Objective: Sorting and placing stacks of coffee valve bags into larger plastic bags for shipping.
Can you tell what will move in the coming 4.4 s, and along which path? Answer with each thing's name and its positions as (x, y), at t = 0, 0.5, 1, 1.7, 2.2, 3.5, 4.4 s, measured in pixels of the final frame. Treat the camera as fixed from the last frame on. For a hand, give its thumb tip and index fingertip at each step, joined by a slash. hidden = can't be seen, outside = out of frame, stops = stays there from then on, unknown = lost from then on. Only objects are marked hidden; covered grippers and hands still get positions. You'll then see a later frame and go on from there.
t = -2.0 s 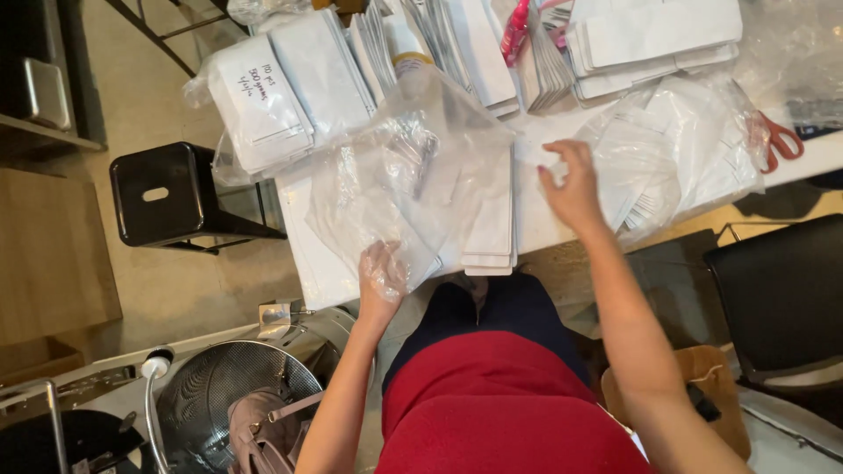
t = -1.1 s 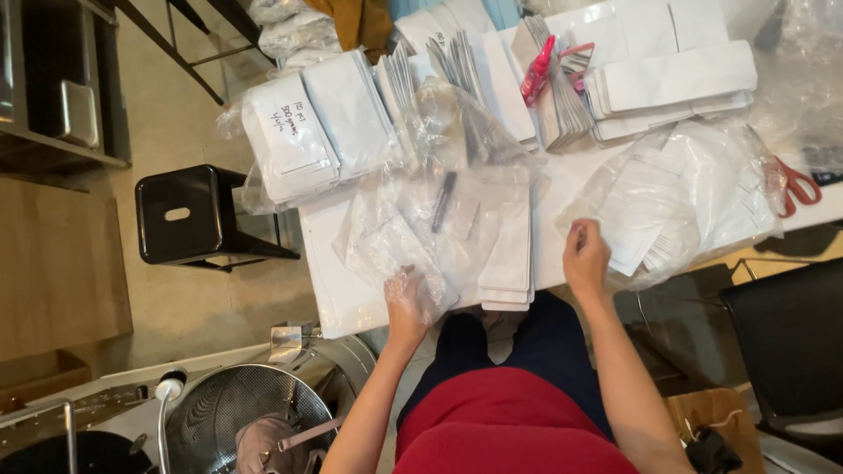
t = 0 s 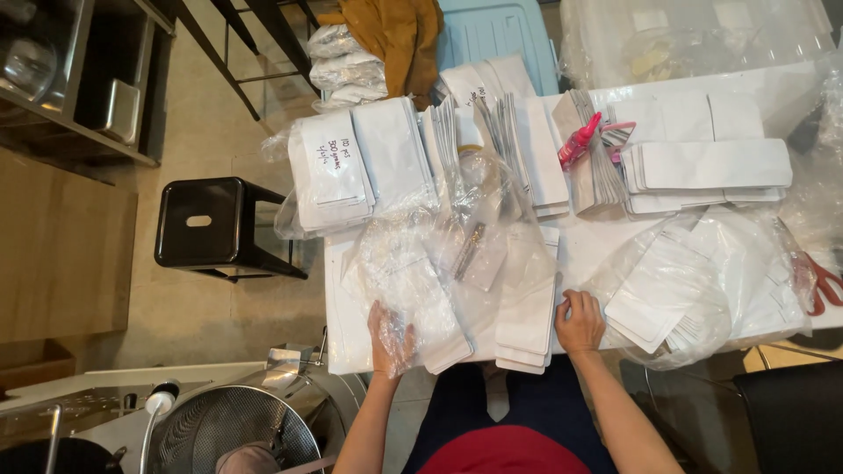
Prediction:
right hand: (568, 297)/(563, 292) (564, 296)/(562, 292) (566, 296)/(563, 292) (561, 295)/(562, 294) (562, 294)/(562, 295) (563, 295)/(563, 296) (587, 316)/(590, 316)

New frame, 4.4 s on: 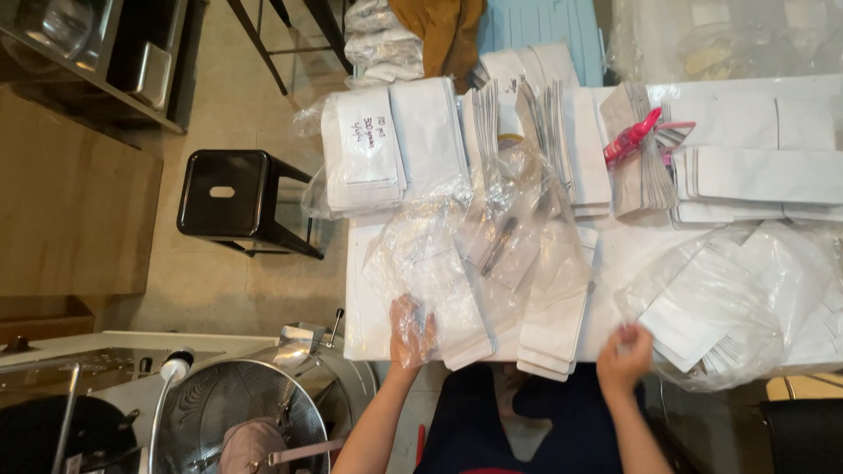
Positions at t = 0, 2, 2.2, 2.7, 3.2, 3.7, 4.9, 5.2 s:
empty clear plastic bag: (474, 257) (473, 254) (473, 256) (494, 273) (494, 273) (494, 273) (481, 263) (483, 274)
peach cloth with gray trim: hidden (511, 410) (547, 431) (602, 401) (590, 388) (696, 356) (595, 324) (632, 314)
left hand: (426, 314)/(427, 310) (420, 315)/(405, 295) (418, 326)/(399, 306) (567, 420)/(551, 345) (572, 361)/(576, 357) (379, 305)/(357, 307) (417, 344)/(408, 304) (414, 336)/(409, 311)
right hand: (620, 331)/(624, 331) (524, 409)/(514, 403) (568, 389)/(554, 389) (641, 360)/(616, 369) (573, 415)/(573, 386) (623, 388)/(608, 348) (581, 325)/(624, 292) (625, 312)/(672, 292)

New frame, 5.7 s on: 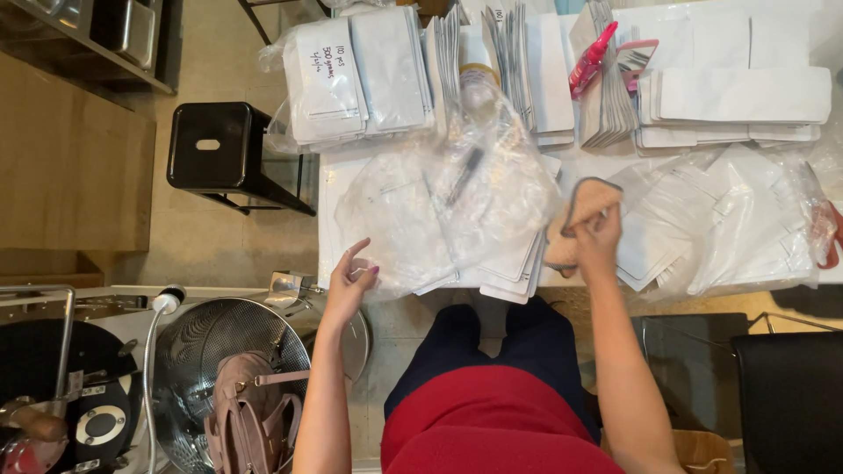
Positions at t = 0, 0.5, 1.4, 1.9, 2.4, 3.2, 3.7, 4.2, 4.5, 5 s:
empty clear plastic bag: (448, 200) (450, 211) (445, 208) (452, 228) (456, 249) (467, 236) (472, 234) (476, 240) (464, 238) (463, 232)
peach cloth with gray trim: (582, 221) (522, 237) (520, 210) (597, 193) (496, 227) (577, 224) (561, 221) (597, 208) (576, 188) (602, 184)
left hand: (378, 270)/(368, 242) (405, 276)/(368, 251) (390, 266)/(387, 245) (381, 274)/(378, 253) (383, 241)/(380, 250) (374, 232)/(379, 246) (377, 166)/(392, 188) (364, 182)/(378, 190) (365, 192)/(373, 202) (400, 214)/(375, 201)
right hand: (566, 225)/(592, 190) (497, 260)/(508, 238) (507, 220)/(499, 203) (628, 186)/(614, 190) (448, 254)/(440, 229) (585, 208)/(580, 204) (550, 187)/(563, 172) (600, 161)/(598, 152) (593, 161)/(607, 148) (673, 198)/(636, 154)

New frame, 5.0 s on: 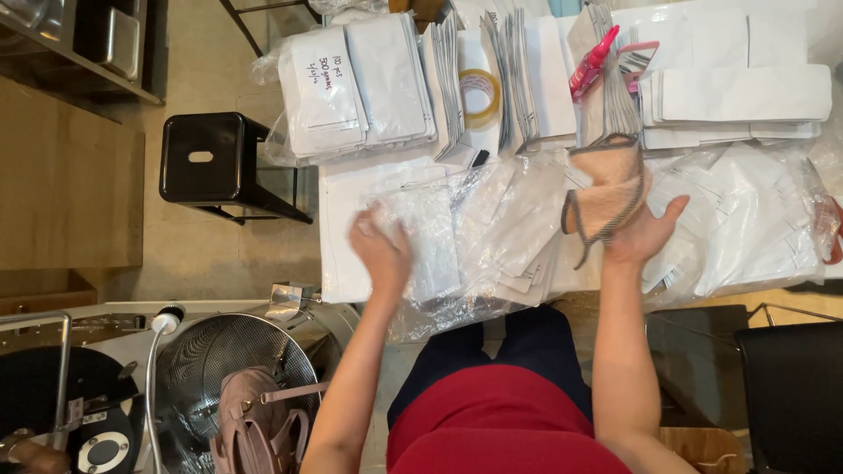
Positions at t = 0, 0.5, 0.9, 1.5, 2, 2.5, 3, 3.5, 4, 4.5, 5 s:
empty clear plastic bag: (468, 244) (466, 247) (477, 275) (467, 282) (472, 282) (468, 282) (478, 271) (482, 262) (477, 267) stops
peach cloth with gray trim: (606, 191) (578, 200) (613, 201) (449, 221) (476, 224) (517, 200) (600, 184) (633, 210) (593, 254) (516, 241) (561, 180)
left hand: (404, 227)/(378, 216) (493, 307)/(495, 302) (493, 333)/(493, 303) (425, 251)/(425, 222) (429, 251)/(427, 221) (429, 251)/(429, 224) (429, 249)/(430, 221) (512, 223)/(504, 208) (487, 202)/(483, 201) (511, 269)/(510, 247) (518, 273)/(510, 235)
right hand: (678, 203)/(639, 160) (602, 181)/(590, 175) (665, 206)/(655, 167) (441, 250)/(428, 222) (465, 246)/(470, 213) (506, 224)/(518, 192) (606, 186)/(576, 177) (639, 227)/(655, 217) (601, 247)/(600, 248) (504, 265)/(496, 232) (542, 202)/(541, 165)

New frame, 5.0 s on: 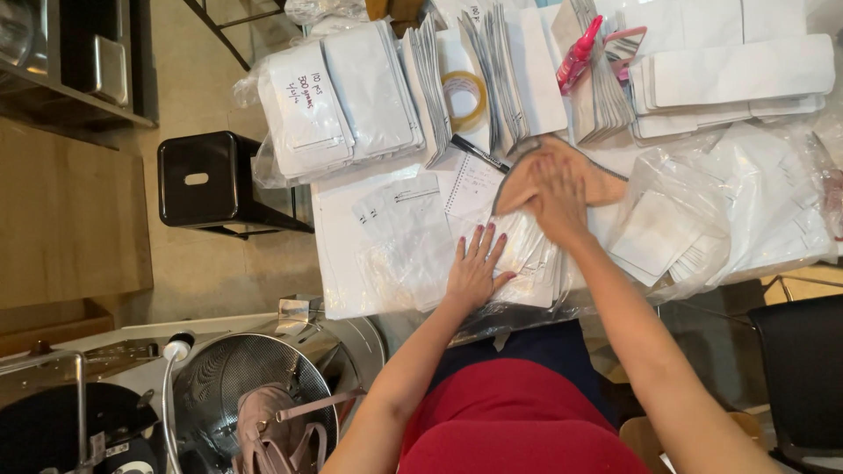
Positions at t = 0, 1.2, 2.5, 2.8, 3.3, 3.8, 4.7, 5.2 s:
empty clear plastic bag: (472, 270) (469, 272) (406, 265) (478, 211) (457, 224) (444, 235) stops
peach cloth with gray trim: (553, 179) (614, 177) (539, 193) (679, 225) (542, 289) (504, 271) (523, 235) (595, 180)
left hand: (516, 277)/(505, 238) (498, 265)/(493, 229) (406, 224)/(431, 225) (387, 319)/(423, 324) (421, 308)/(432, 296) (537, 350)/(541, 307) (458, 293)/(439, 257) (477, 295)/(455, 252)
right hand: (535, 203)/(532, 165) (624, 186)/(614, 178) (503, 169)/(480, 151) (608, 237)/(604, 241) (537, 299)/(539, 260) (554, 255)/(523, 250) (494, 255)/(494, 231) (604, 195)/(598, 185)

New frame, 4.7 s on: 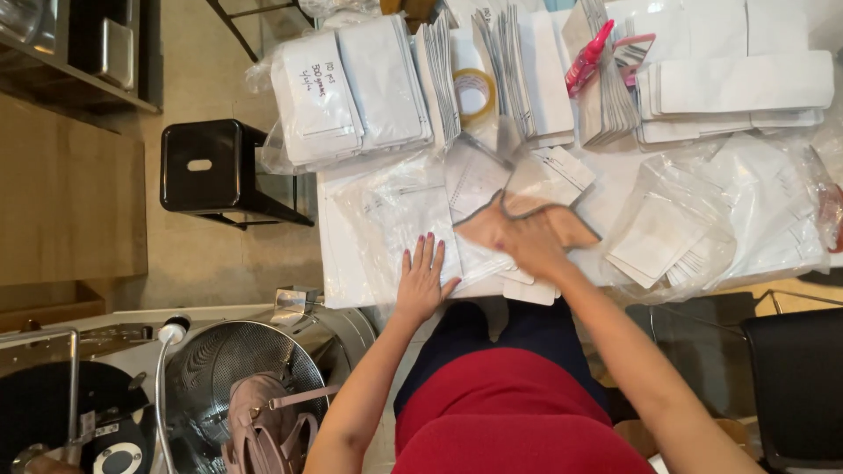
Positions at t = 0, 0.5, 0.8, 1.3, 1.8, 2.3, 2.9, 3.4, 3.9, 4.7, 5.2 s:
empty clear plastic bag: (448, 221) (447, 221) (457, 223) (450, 239) (446, 242) (441, 244) (440, 255) stops
peach cloth with gray trim: (527, 226) (601, 173) (650, 187) (512, 241) (560, 186) (650, 170) (508, 214) (542, 189) (614, 161) (566, 190) (618, 221)
left hand: (460, 281)/(443, 244) (479, 283)/(460, 240) (477, 278)/(478, 271) (500, 273)/(499, 272) (496, 277)/(504, 252) (494, 315)/(493, 305) (479, 265)/(461, 225) (479, 264)/(460, 221) (480, 249)/(468, 211) (501, 258)/(491, 220) (450, 223)/(446, 194)
right hand: (497, 246)/(498, 222) (609, 189)/(603, 179) (675, 189)/(658, 168) (492, 260)/(482, 235) (548, 193)/(544, 177) (661, 173)/(651, 157) (482, 244)/(475, 214) (518, 196)/(522, 168) (610, 180)/(611, 160) (557, 202)/(557, 179) (648, 208)/(645, 220)

